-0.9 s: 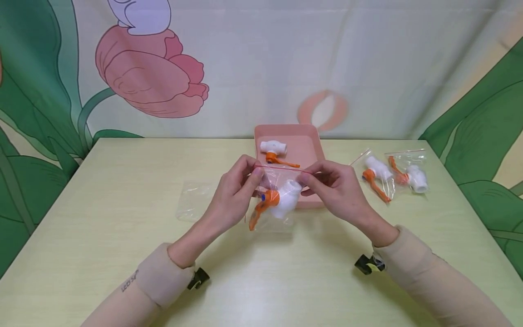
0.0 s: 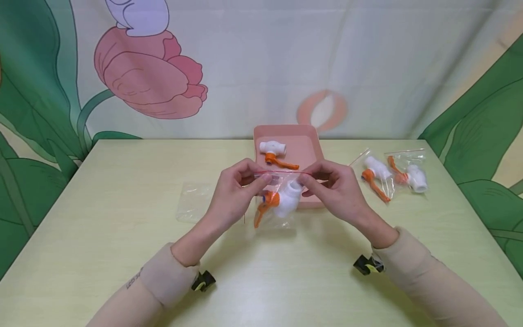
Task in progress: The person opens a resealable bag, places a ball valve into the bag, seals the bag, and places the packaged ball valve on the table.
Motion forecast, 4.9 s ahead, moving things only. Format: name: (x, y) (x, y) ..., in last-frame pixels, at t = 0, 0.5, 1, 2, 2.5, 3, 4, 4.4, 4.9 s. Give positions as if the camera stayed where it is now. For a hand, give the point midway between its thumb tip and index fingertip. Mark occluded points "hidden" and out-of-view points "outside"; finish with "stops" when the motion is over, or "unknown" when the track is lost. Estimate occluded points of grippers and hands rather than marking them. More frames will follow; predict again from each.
white and orange ball valve in a clear zip bag: (276, 199) (279, 198) (282, 200) (281, 206) (283, 207) (283, 203) (286, 207) (282, 205) (281, 206)
left hand: (264, 176) (267, 176) (270, 175) (275, 184) (278, 186) (275, 185) stops
right hand: (290, 178) (287, 177) (288, 181) (283, 186) (282, 189) (284, 189) (289, 192) (286, 190) (282, 189)

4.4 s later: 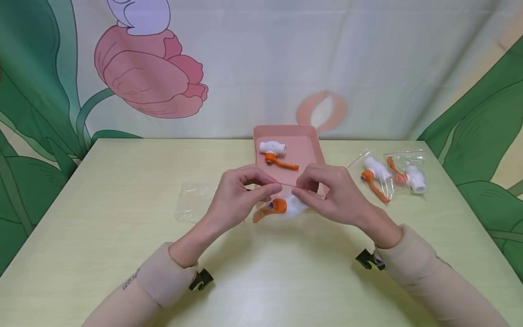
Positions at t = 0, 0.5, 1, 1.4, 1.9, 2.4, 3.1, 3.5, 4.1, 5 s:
white and orange ball valve in a clear zip bag: (282, 205) (281, 206) (278, 199) (278, 193) (280, 189) (285, 189) (288, 189) (296, 190) (314, 196) (349, 211)
left hand: (272, 186) (272, 186) (270, 180) (267, 177) (265, 173) (269, 175) (270, 177) (271, 178) (267, 181) (255, 190)
right hand: (286, 190) (282, 189) (287, 177) (295, 172) (281, 183) (278, 184) (280, 182) (285, 182) (302, 187) (333, 202)

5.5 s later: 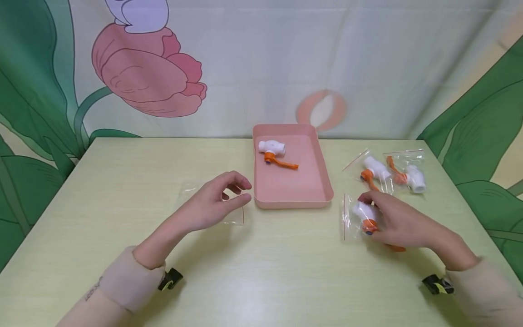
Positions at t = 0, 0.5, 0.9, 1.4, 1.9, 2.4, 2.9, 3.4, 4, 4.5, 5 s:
white and orange ball valve in a clear zip bag: (368, 222) (376, 221) (379, 215) (378, 208) (374, 198) (374, 193) stops
clear zip bag with red seal line: (208, 203) (208, 203) (208, 203) (208, 203) (208, 203) (208, 203) (213, 202) (215, 202) (218, 205) (222, 208) (238, 216)
white and orange ball valve in a clear zip bag: (374, 174) (374, 174) (374, 174) (373, 170) (369, 163) stops
left hand: (246, 190) (239, 193) (231, 198) (232, 196) (233, 196) (233, 196) (232, 195) (234, 194) (238, 197) (239, 201) (256, 209)
right hand: (348, 210) (357, 211) (358, 206) (358, 198) (356, 191) (354, 189) (345, 183) (331, 193) (311, 204) (295, 215) (279, 212)

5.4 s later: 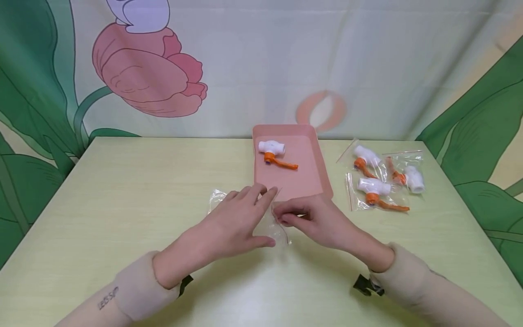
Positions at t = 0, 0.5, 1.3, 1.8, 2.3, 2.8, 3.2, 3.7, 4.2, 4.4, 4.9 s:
clear zip bag with red seal line: (254, 218) (256, 216) (262, 211) (269, 209) (269, 210) (270, 208) (266, 205) (266, 208) (271, 213) (272, 215) (275, 220)
left hand: (268, 210) (271, 208) (266, 203) (259, 203) (258, 205) (258, 205) (254, 203) (255, 206) (258, 209) (260, 211) (264, 216)
right hand: (270, 212) (266, 211) (271, 200) (275, 203) (271, 206) (272, 203) (277, 198) (287, 166) (284, 160) (283, 159) (277, 161)

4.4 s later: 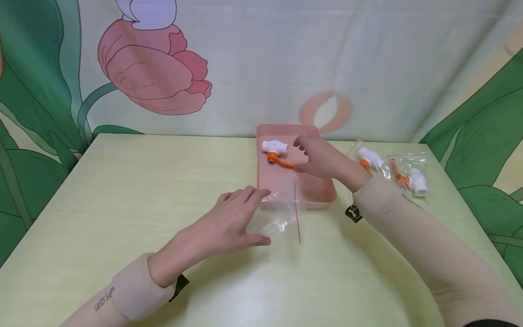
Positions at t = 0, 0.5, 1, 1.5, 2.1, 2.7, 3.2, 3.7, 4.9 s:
clear zip bag with red seal line: (275, 214) (278, 220) (279, 223) (278, 223) (277, 223) (276, 225) (276, 224) (273, 220) (251, 192)
white ball valve with orange handle: (275, 153) (275, 153) (275, 152) (275, 155) (275, 156) (274, 157) (275, 156) (281, 159) (291, 172)
left hand: (263, 211) (267, 215) (268, 217) (267, 217) (266, 218) (265, 220) (264, 219) (261, 215) (241, 192)
right hand: (286, 159) (280, 161) (276, 158) (277, 157) (274, 160) (274, 159) (272, 155) (277, 158) (292, 171)

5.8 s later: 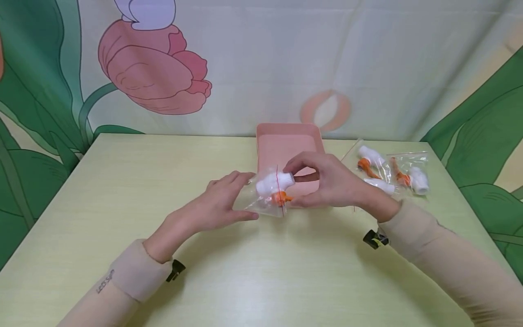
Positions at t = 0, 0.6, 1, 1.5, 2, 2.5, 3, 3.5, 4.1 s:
white ball valve with orange handle: (277, 189) (272, 189) (269, 191) (267, 196) (263, 195) (259, 194) (258, 198) (259, 204) (262, 207)
left hand: (252, 192) (257, 193) (262, 190) (268, 195) (265, 193) (262, 191) (266, 195) (271, 195) (270, 193)
right hand: (280, 186) (274, 186) (271, 188) (268, 191) (273, 191) (284, 188) (280, 196) (273, 199) (269, 196)

